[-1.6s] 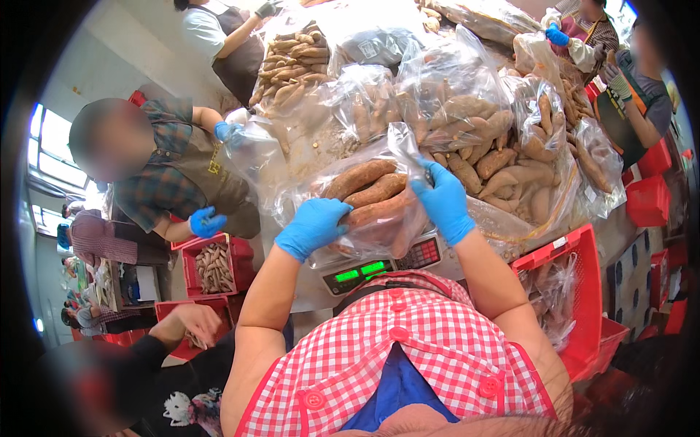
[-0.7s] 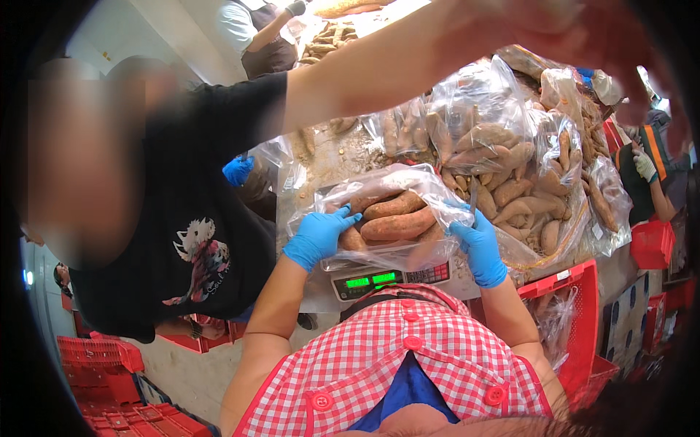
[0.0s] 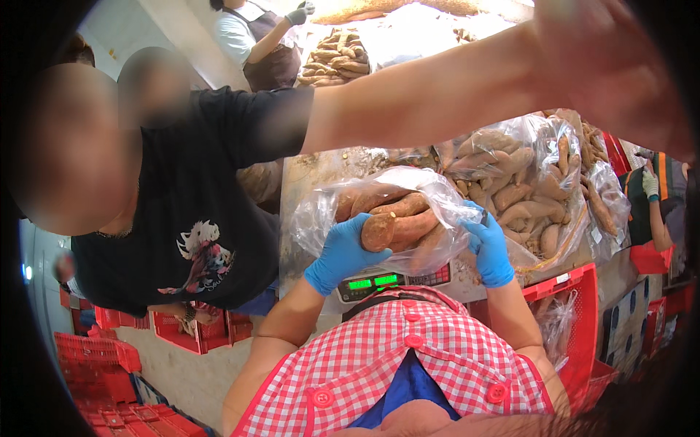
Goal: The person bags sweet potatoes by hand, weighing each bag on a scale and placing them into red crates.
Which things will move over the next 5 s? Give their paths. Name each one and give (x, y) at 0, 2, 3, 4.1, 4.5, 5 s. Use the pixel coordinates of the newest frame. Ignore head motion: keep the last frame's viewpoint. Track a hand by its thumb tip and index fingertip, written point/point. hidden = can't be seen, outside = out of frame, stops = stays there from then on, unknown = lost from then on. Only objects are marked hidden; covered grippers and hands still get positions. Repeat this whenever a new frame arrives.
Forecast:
clear plastic bag of sweet potatoes: (388, 219) (395, 206) (395, 206) (395, 206) (395, 206) (402, 214)
small black-handled knife: (482, 216) (451, 245) hidden (492, 247) (507, 254) (499, 229)
long tapered sweet potato: (378, 232) (395, 209) (401, 241) (414, 240) (414, 247) (376, 214)
left hand: (388, 251)/(379, 225) (355, 191)/(402, 178) (350, 222)/(375, 210) (381, 236)/(391, 210) (392, 265)/(397, 214) (372, 228)/(364, 181)
right hand: (467, 223)/(466, 203) (423, 245)/(437, 200) (489, 215)/(481, 197) (446, 259)/(448, 238) (455, 261)/(466, 240) (438, 250)/(446, 214)

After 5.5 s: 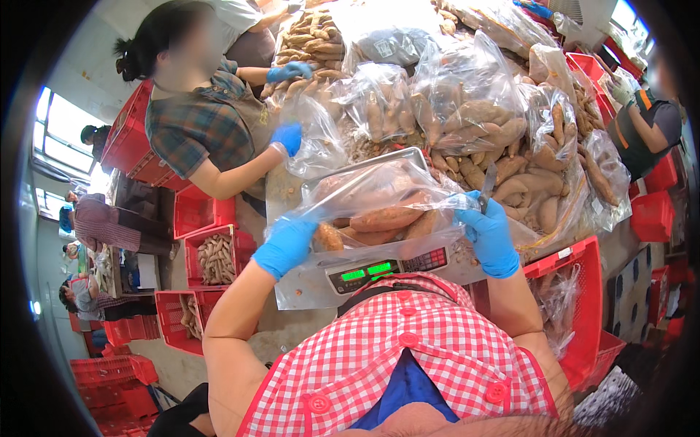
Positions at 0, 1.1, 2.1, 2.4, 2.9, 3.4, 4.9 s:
clear plastic bag of sweet potatoes: (374, 213) (376, 203) (369, 205) (373, 206) (356, 200) stops
small black-handled knife: (486, 189) (465, 180) (480, 192) (480, 196) (395, 240) (397, 243) hidden
thick reddish sweet potato: hidden (351, 189) (337, 211) (343, 212) (366, 219) (370, 221) (368, 234)
left hand: (310, 245)/(325, 216) (343, 193)/(349, 178) (333, 215)/(360, 183) (336, 200)/(366, 187) (342, 212)/(382, 202) (348, 216)/(385, 203) (343, 238)/(383, 225)
right hand: (458, 211)/(456, 202) (429, 204)/(418, 175) (440, 213)/(430, 168) (439, 217)/(430, 172) (413, 235)/(408, 215) (417, 234)/(414, 214) (431, 206)/(435, 202)

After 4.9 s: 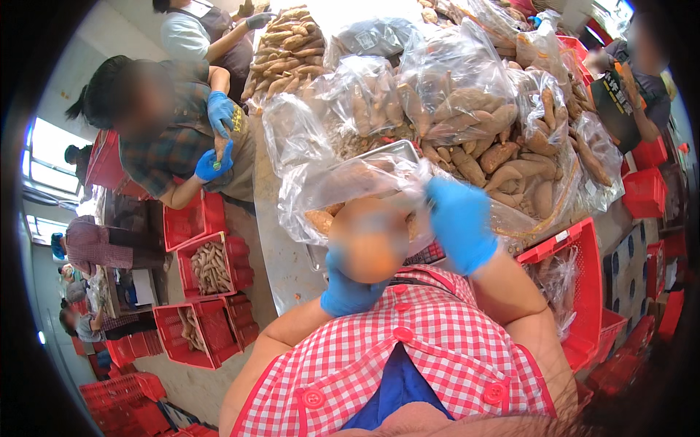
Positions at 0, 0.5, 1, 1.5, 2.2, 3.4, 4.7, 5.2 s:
clear plastic bag of sweet potatoes: (355, 199) (379, 205) (377, 208) (370, 207) (376, 213) (395, 217) (365, 205) (354, 210)
small black-handled knife: hidden (485, 192) (497, 222) (482, 209) (497, 200) (490, 186) stops
thick reddish sweet potato: (370, 243) (374, 219) hidden hidden hidden hidden hidden hidden
left hand: (340, 244)/(380, 226) (355, 214)/(373, 190) (415, 235)/(422, 222) (438, 239)/(438, 235) (267, 225)/(260, 218) (373, 219)/(338, 197) (328, 224)/(330, 214) (320, 239)/(306, 225)
right hand: (429, 203)/(433, 199) (450, 208)/(432, 197) (455, 237)/(440, 203) (450, 227)/(438, 199) (469, 213)/(453, 193) (444, 226)/(470, 160) (401, 200)/(399, 156) (385, 198)/(364, 165)

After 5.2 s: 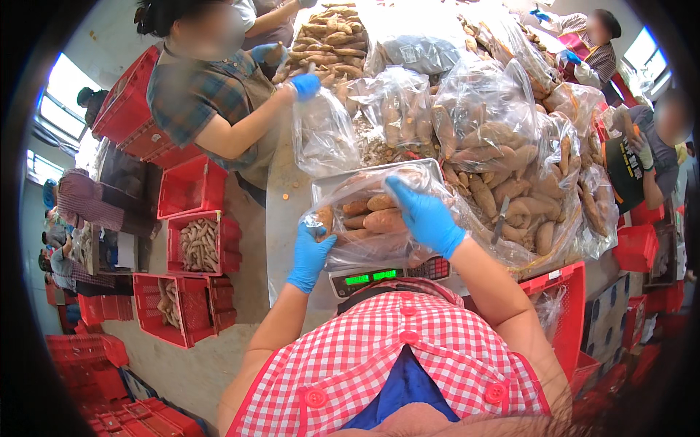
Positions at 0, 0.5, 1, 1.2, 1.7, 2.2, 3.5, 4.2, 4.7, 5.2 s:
clear plastic bag of sweet potatoes: (372, 216) (398, 220) (413, 212) (412, 218) (415, 217) (416, 217) (447, 221) (416, 209) (437, 212) (423, 221)
long tapered sweet potato: (322, 222) (353, 231) hidden hidden hidden hidden hidden hidden hidden hidden
small sweet potato: hidden hidden hidden hidden hidden hidden hidden (534, 205) (562, 196) (510, 219)
left hand: (333, 238)/(321, 222) (340, 243)/(349, 216) (378, 227)/(381, 207) (397, 238)/(399, 211) (362, 235)/(361, 211) (387, 244)/(384, 244) (346, 197)/(349, 192) (373, 219)/(366, 221) (354, 221)/(361, 218) (353, 266)/(322, 256)
right hand: (407, 211)/(396, 176) (472, 234)/(489, 190) (483, 244)/(487, 195) (491, 250)/(497, 195) (487, 266)/(480, 215) (487, 263)/(488, 206) (485, 248)/(480, 203) (515, 218)/(520, 197) (561, 211)/(558, 202) (528, 223)/(504, 225)

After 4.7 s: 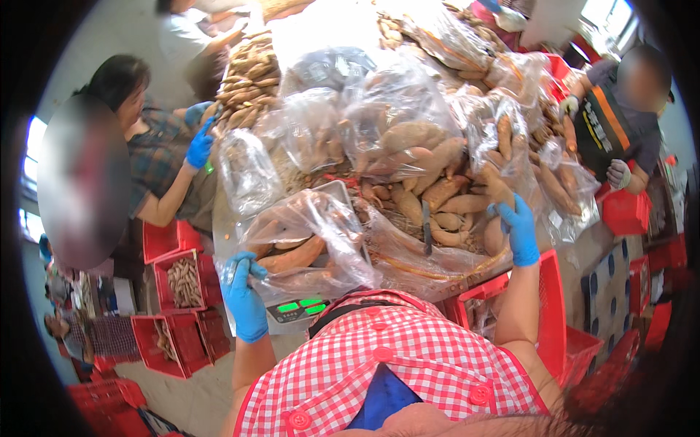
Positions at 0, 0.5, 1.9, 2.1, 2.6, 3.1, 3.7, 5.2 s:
clear plastic bag of sweet potatoes: (301, 249) (282, 262) (285, 257) (284, 247) (293, 253) (293, 253) (289, 252) (279, 251)
small sweet potato: (498, 188) (384, 247) (310, 272) (282, 241) stops
left hand: (246, 263)/(253, 259) (231, 306)/(203, 301) (232, 260)/(198, 254) (227, 269)/(224, 264) (233, 288)/(199, 285) (271, 273)/(272, 260) (265, 245)/(264, 227) (265, 260)/(255, 229)
right hand: (496, 207)/(494, 196) (402, 248)/(383, 250) (334, 282)/(311, 241) (296, 251)/(275, 231) (394, 242)/(405, 199) (360, 267)/(373, 206) (339, 250)/(332, 233) (325, 246)/(310, 214)

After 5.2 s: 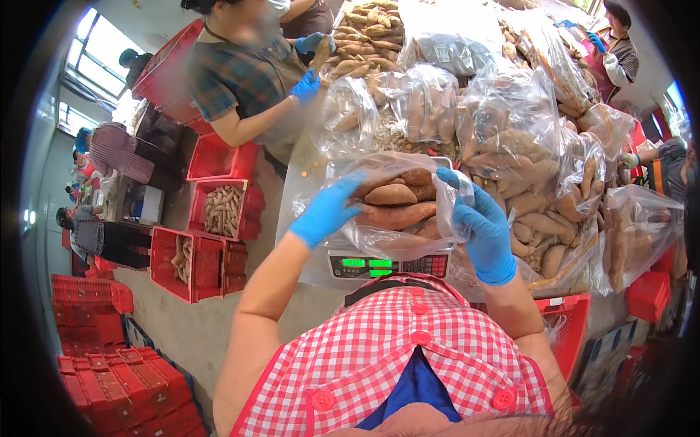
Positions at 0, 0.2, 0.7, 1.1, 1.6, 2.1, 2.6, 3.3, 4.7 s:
clear plastic bag of sweet potatoes: (394, 202) (389, 207) (384, 221) (399, 235) (388, 208) (404, 239) (395, 206) (413, 208) (507, 335)
small sweet potato: (390, 194) (390, 194) (379, 211) hidden hidden hidden hidden hidden hidden
left hand: (360, 208)/(363, 173) (312, 208)/(288, 183) (309, 206)/(332, 173) (379, 192)/(394, 171) (348, 186)/(347, 170) (390, 247)/(413, 239) (362, 171)/(362, 169) (396, 166)/(391, 172) (479, 308)/(480, 306)
right hand: (460, 210)/(451, 177) (456, 217)/(450, 182) (485, 212)/(469, 189) (380, 157)/(354, 163) (430, 204)/(423, 207) (392, 198)/(386, 173) (387, 263)/(394, 251) (471, 303)/(476, 286) (504, 334)/(496, 337)

